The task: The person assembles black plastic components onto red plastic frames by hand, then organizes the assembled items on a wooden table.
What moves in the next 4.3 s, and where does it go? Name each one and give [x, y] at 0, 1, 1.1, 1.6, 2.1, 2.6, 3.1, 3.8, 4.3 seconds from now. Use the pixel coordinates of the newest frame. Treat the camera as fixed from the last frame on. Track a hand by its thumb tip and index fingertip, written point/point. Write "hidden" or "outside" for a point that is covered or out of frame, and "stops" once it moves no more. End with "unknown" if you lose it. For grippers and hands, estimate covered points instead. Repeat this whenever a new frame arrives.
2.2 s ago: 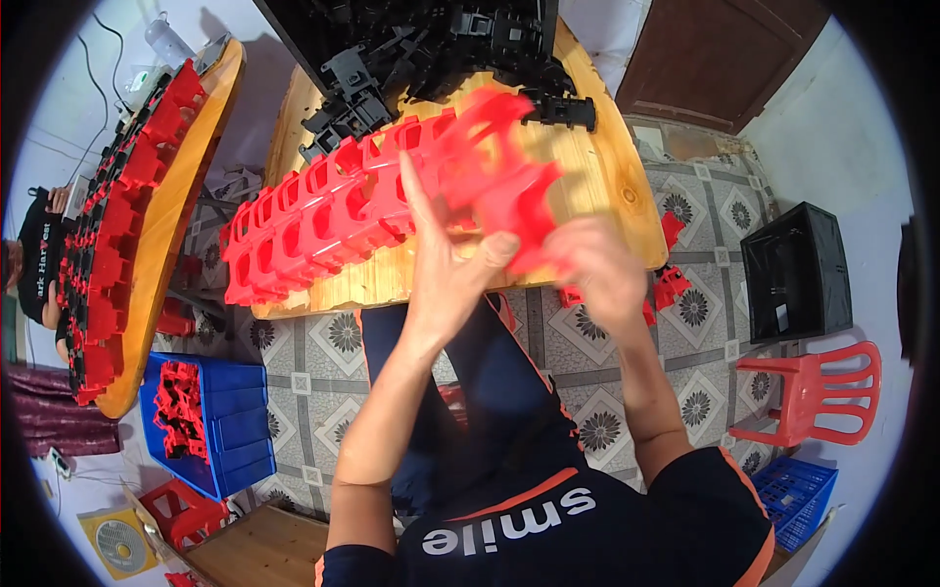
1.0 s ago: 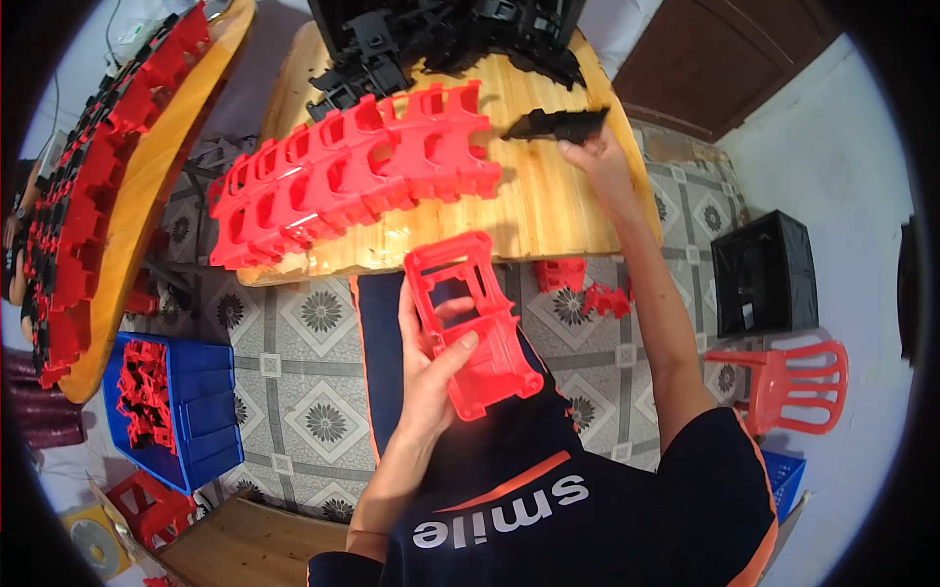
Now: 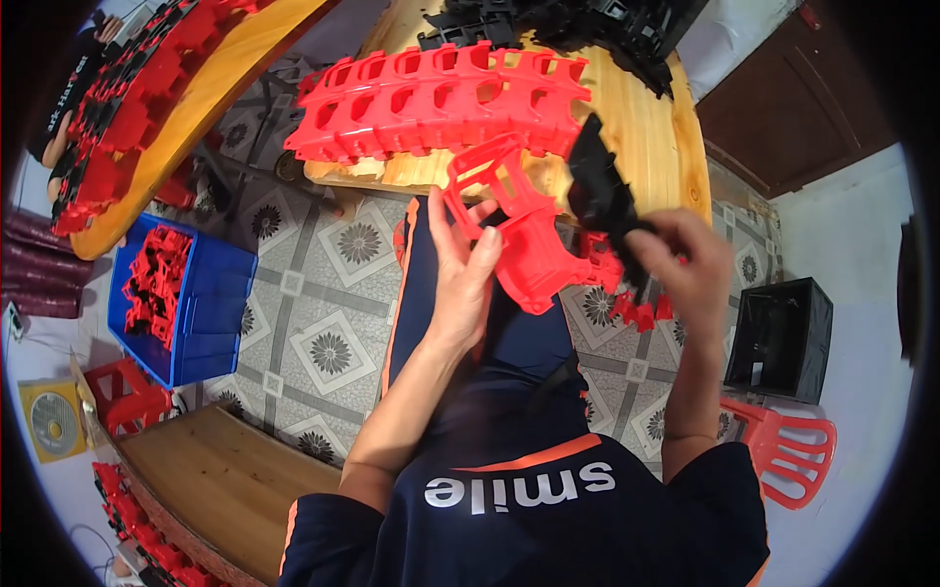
red plastic frame: [517, 223] [498, 247] [497, 249] [493, 244] [486, 222] [286, 71] [247, 28] stops
black plastic plate: [605, 198] [527, 225] [528, 224] [524, 222] [500, 228] [261, 38] [242, 19] [224, 1] [224, 1]
red plastic frame: [554, 103] [554, 103] [554, 103] [554, 103] [554, 103] [554, 103] [554, 103] [620, 114] [541, 187]
black plastic plate: hidden hidden hidden hidden hidden hidden hidden [656, 11] [635, 13]
left hand: [493, 229]/[437, 188] [501, 236]/[441, 183] [500, 236]/[439, 183] [499, 240]/[432, 182] [478, 202]/[439, 165] [237, 109]/[200, 114] [252, 24]/outside [593, 158]/[544, 72] [520, 188]/[485, 156]
right hand: [630, 238]/[645, 222] [540, 263]/[570, 258] [543, 263]/[573, 258] [536, 264]/[570, 257] [507, 200]/[516, 138] [319, 25]/[335, 14] outside [636, 183]/[638, 173] [635, 26]/[645, 11]

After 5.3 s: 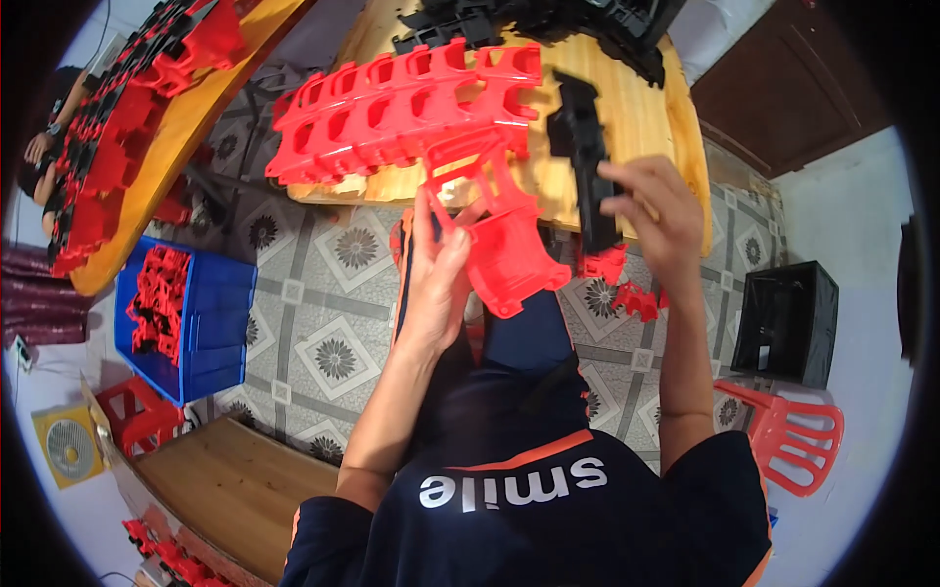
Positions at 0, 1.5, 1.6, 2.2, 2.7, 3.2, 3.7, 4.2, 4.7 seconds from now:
red plastic frame: [495, 223] [414, 210] [366, 227] [208, 395] [89, 373] [74, 239] [79, 221] hidden hidden
black plastic plate: [585, 158] [376, 241] [325, 268] [182, 425] [80, 399] [50, 249] [60, 218] hidden hidden
red plastic frame: [504, 100] [504, 100] [504, 100] [504, 100] [504, 100] [504, 100] [504, 100] [504, 100] [613, 128]
left hand: [464, 229]/[427, 186] [383, 258]/[296, 219] [327, 284]/[255, 254] [198, 419]/[192, 409] [97, 401]/[97, 393] [51, 236]/[57, 222] [66, 191]/[86, 172] [111, 244]/[100, 238] [548, 153]/[488, 76]
right hand: [604, 206]/[608, 171] [453, 309]/[448, 190] [422, 326]/[394, 206] [34, 256]/[32, 218] [57, 252]/[58, 228] unknown

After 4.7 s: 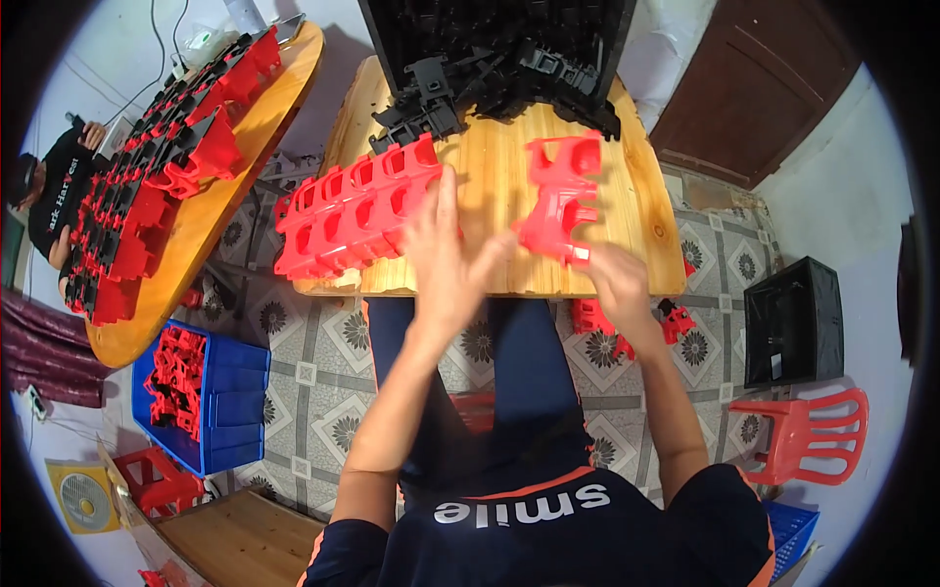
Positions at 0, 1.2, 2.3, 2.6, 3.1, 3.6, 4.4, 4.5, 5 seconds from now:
red plastic frame: [561, 198] [484, 254] [431, 288] [307, 315] [104, 329] hidden hidden hidden hidden
black plastic plate: hidden [542, 200] [448, 276] [335, 306] [84, 325] hidden hidden hidden hidden
red plastic frame: [419, 188] [419, 188] [419, 188] [419, 188] [419, 188] [419, 188] [414, 265] [405, 270] [428, 280]
black plastic plate: hidden [438, 146] [438, 146] [438, 146] [438, 146] [438, 146] [445, 136] [445, 140] [519, 176]
left hand: [502, 237]/[442, 176] [464, 263]/[445, 227] [413, 272]/[370, 240] [317, 334]/[238, 325] [77, 327]/[82, 313] [224, 265]/[195, 242] [407, 277]/[382, 247] [397, 281]/[377, 252] [392, 307]/[383, 255]
right hand: [573, 263]/[567, 252] [565, 225]/[580, 214] [477, 302]/[480, 215] [388, 365]/[380, 262] [481, 313]/[470, 291] [459, 207]/[477, 175] [452, 136]/[451, 103] [458, 149]/[453, 119] [534, 219]/[532, 195]

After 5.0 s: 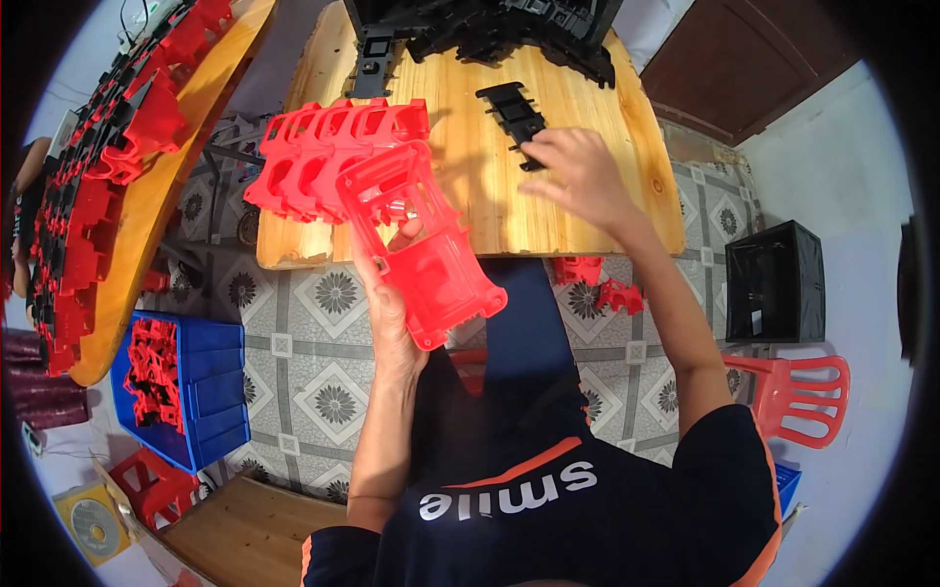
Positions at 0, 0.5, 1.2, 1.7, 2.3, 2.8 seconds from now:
red plastic frame: [421, 245] [457, 230] [458, 247] [470, 261] [144, 378] [114, 225]
black plastic plate: [517, 123] [536, 127] [492, 234] [489, 253] [167, 356] [116, 184]
left hand: [384, 283]/[366, 216] [414, 242]/[402, 195] [452, 251]/[416, 198] [460, 240]/[403, 190] [121, 406]/[122, 372] [119, 202]/[84, 226]
right hand: [535, 171]/[533, 144] [549, 148]/[545, 127] [519, 284]/[508, 258] [474, 219]/[481, 164] [246, 402]/[216, 233] [148, 221]/[140, 140]

